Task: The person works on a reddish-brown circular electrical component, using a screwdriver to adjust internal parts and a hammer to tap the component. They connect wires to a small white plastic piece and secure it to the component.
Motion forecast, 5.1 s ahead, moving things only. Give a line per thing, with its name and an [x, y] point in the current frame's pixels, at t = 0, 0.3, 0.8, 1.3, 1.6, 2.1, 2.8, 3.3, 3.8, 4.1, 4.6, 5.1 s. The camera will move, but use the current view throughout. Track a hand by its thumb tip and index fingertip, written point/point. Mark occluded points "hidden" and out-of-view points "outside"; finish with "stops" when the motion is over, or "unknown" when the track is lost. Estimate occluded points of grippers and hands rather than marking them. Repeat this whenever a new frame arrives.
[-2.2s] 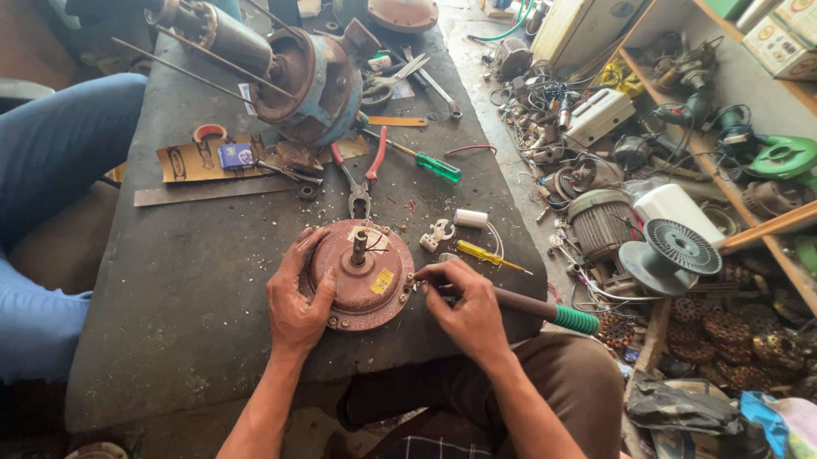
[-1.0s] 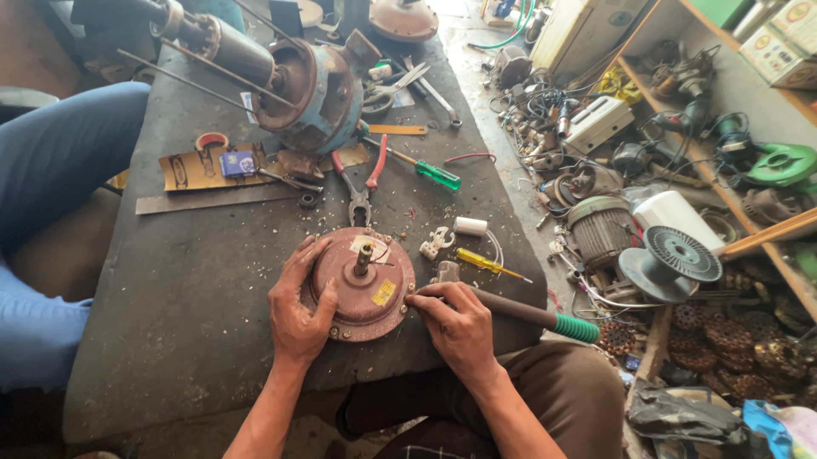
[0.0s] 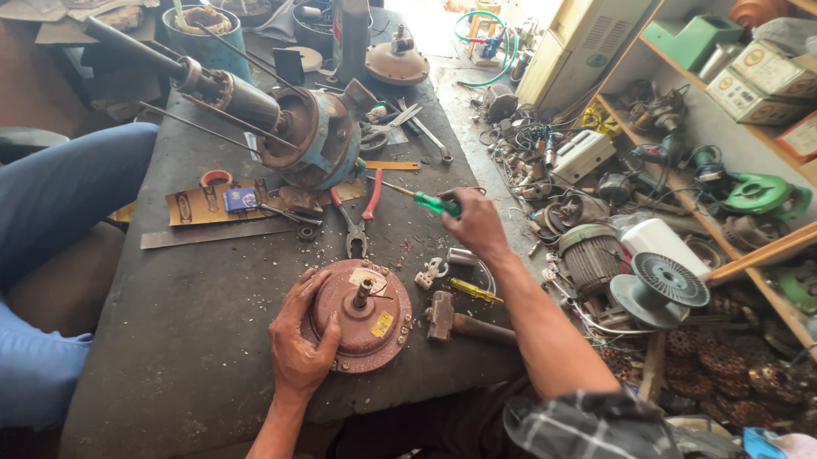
green-handled screwdriver: [416, 196] [519, 210] [459, 307] [460, 303] [460, 303] [451, 307] [450, 310] [456, 315] [475, 312] [475, 335] [474, 340] [452, 333]
left hand: [333, 318]/[324, 274] [337, 318]/[326, 276] [340, 319]/[326, 276] [339, 318]/[326, 276] [339, 319]/[328, 277] [340, 321]/[327, 278] [340, 322]/[329, 280] [341, 318]/[329, 277] [324, 308]/[295, 268] [321, 293]/[328, 267] [318, 311]/[321, 273] [324, 320]/[322, 269]
right hand: [443, 214]/[446, 201] [561, 186]/[569, 172] [464, 302]/[499, 258] [463, 294]/[501, 248] [461, 294]/[500, 247] [456, 303]/[476, 250] [453, 306]/[456, 248] [450, 302]/[458, 246] [483, 309]/[478, 268] [503, 339]/[475, 317] [484, 347]/[471, 329] [481, 366]/[455, 339]

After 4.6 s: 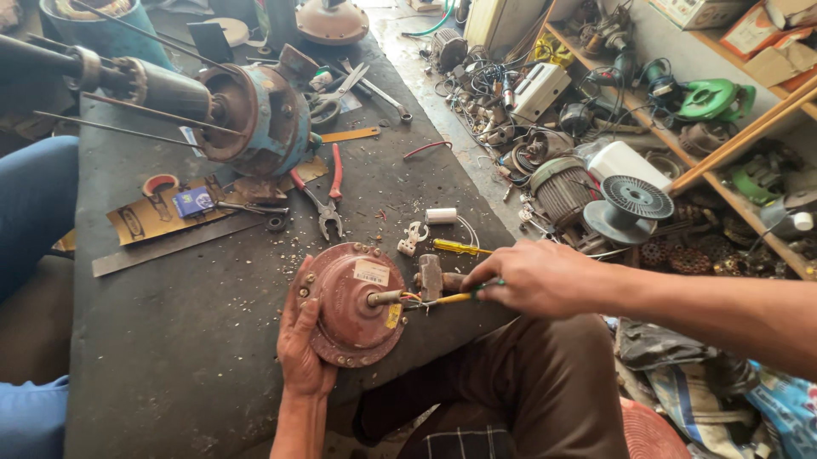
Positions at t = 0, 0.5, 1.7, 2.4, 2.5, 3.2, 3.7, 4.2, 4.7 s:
green-handled screwdriver: [472, 295] [456, 298] [475, 295] [477, 288] [475, 294] [455, 373] [446, 377] [430, 370] [421, 366]
left hand: [314, 299]/[309, 262] [322, 306]/[309, 258] [328, 308]/[315, 258] [333, 302]/[315, 253] [330, 302]/[316, 255] [320, 311]/[302, 277] [322, 312]/[303, 276] [313, 310]/[300, 279] [305, 309]/[293, 280]
right hand: [482, 300]/[466, 287] [483, 319]/[453, 299] [483, 294]/[467, 286] [478, 303]/[459, 291] [478, 304]/[459, 289] [485, 395]/[462, 376] [470, 400]/[447, 374] [454, 393]/[430, 360] [434, 389]/[406, 352]

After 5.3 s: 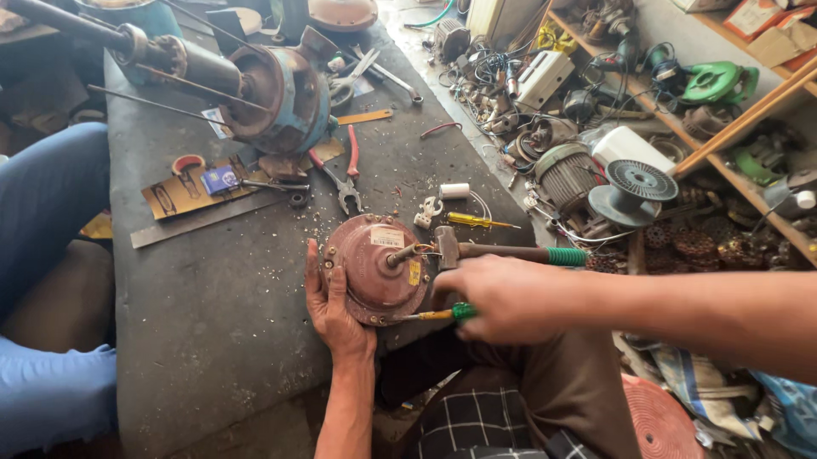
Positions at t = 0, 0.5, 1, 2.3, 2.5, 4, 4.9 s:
reddish-brown round fan motor: [375, 269] [379, 272] [379, 269] [410, 247] [412, 244] [402, 235] [401, 237]
green-handled screwdriver: [453, 312] [447, 315] [447, 305] [542, 279] [528, 266] [484, 227] [490, 235]
left hand: [337, 269]/[314, 242] [338, 272]/[314, 246] [337, 263]/[318, 238] [420, 235]/[430, 205] [424, 233]/[438, 203] [374, 228]/[369, 187] [378, 229]/[371, 192]
right hand: [457, 322]/[438, 294] [452, 314]/[426, 302] [488, 319]/[446, 296] [553, 299]/[542, 275] [543, 287]/[528, 263] [500, 236]/[486, 229] [517, 237]/[494, 233]

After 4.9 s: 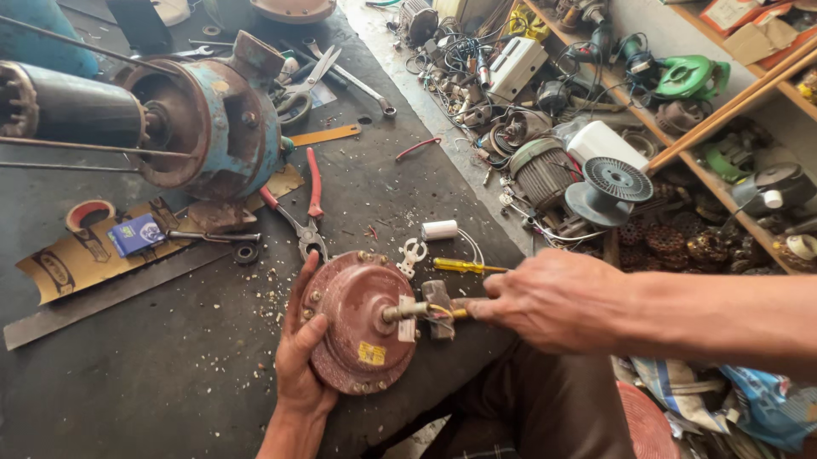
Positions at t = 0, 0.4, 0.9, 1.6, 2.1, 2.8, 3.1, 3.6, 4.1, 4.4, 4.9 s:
reddish-brown round fan motor: [357, 323] [351, 327] [341, 325] [336, 321] [339, 323] [344, 318] [340, 313] [342, 308] [342, 319] [331, 312] [334, 338]
green-handled screwdriver: [470, 312] [475, 310] [519, 346] [534, 365] [501, 347] [467, 317] [467, 308] [469, 305] [468, 315] [449, 291] [504, 351]
left hand: [324, 322]/[315, 259] [317, 324]/[312, 266] [280, 324]/[253, 282] [304, 300]/[271, 247] [300, 301]/[283, 243] [303, 300]/[301, 240] [300, 302]/[301, 238] [306, 298]/[306, 239] [305, 313]/[301, 246] [287, 316]/[267, 254] [316, 357]/[234, 299]
right hand: [505, 319]/[475, 305] [493, 314]/[465, 302] [534, 367]/[501, 331] [556, 389]/[545, 359] [524, 370]/[509, 344] [507, 336]/[471, 314] [516, 337]/[468, 310] [519, 323]/[469, 304] [528, 330]/[485, 317] [486, 303]/[449, 293] [546, 379]/[509, 347]

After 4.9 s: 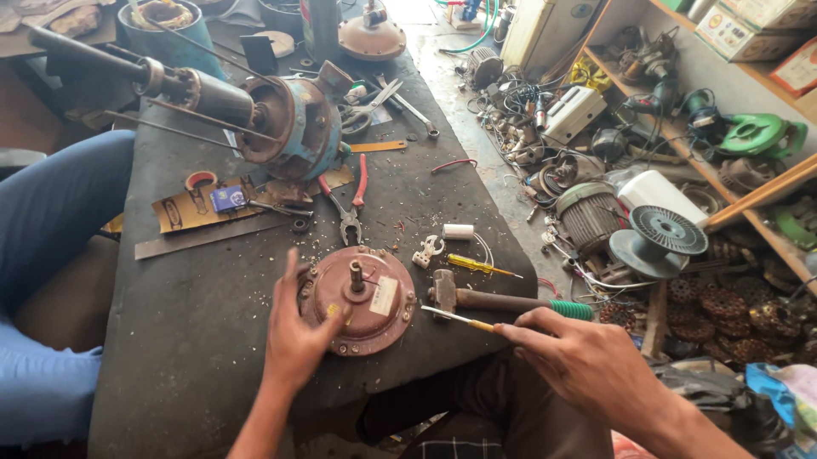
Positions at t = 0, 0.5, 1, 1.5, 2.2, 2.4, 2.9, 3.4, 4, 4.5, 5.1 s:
reddish-brown round fan motor: [359, 300] [353, 312] [357, 312] [360, 307] [364, 307] [364, 305] [364, 305] [364, 310] [357, 329] stops
green-handled screwdriver: [494, 329] [488, 342] [479, 336] [478, 312] [479, 324] [470, 322] [473, 316] [465, 311] [503, 364] [491, 371] [474, 327]
left hand: [342, 311]/[290, 252] [326, 298]/[306, 262] [313, 293]/[310, 259] [318, 290]/[318, 255] [317, 293]/[322, 255] [324, 290]/[321, 256] [325, 298]/[320, 263] [319, 303]/[307, 273] [322, 324]/[283, 283] [306, 323]/[295, 290] [314, 321]/[303, 288]
right hand: [526, 358]/[499, 326] [517, 367]/[491, 343] [502, 365]/[480, 337] [504, 334]/[481, 314] [503, 350]/[481, 327] [490, 350]/[477, 329] [494, 344]/[473, 323] [501, 321]/[464, 310] [532, 387]/[503, 360] [520, 390]/[492, 373] [508, 328]/[471, 319]

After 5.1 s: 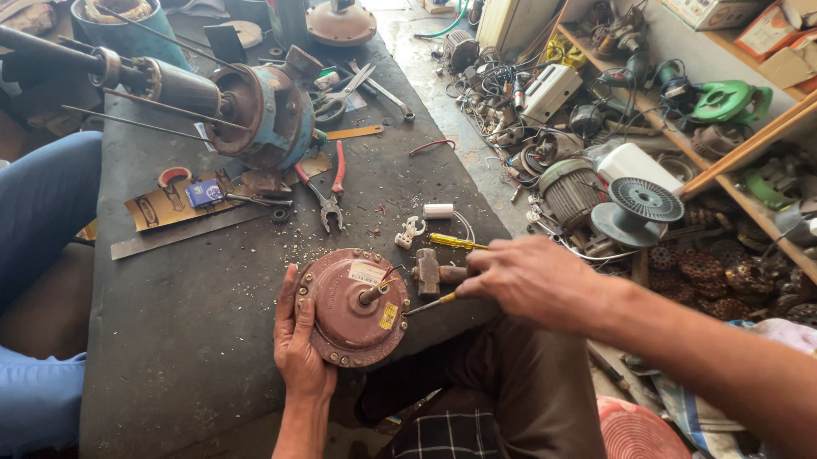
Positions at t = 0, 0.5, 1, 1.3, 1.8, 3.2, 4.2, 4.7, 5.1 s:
reddish-brown round fan motor: [352, 307] [354, 301] [349, 305] [353, 309] [357, 305] [351, 309] [378, 276] stops
green-handled screwdriver: [460, 295] [450, 291] [451, 287] [459, 300] [460, 293] [470, 273] [379, 220] stops
hammer with green grip: [461, 274] [461, 274] [461, 274] [461, 274] [461, 274] [461, 274] [461, 274] [490, 289] [489, 345]
left hand: [306, 300]/[293, 269] [315, 296]/[303, 266] [301, 299]/[286, 270] [305, 300]/[289, 272] [312, 301]/[298, 271] [300, 307]/[281, 281] [382, 268]/[348, 219] [395, 245]/[377, 223] [398, 239]/[381, 220]
right hand: [492, 293]/[457, 288] [467, 315]/[454, 301] [479, 297]/[453, 287] [489, 305]/[455, 303] [473, 314]/[458, 299] [485, 288]/[453, 268] [398, 292]/[399, 241] [484, 307]/[478, 275] [483, 367]/[480, 328]

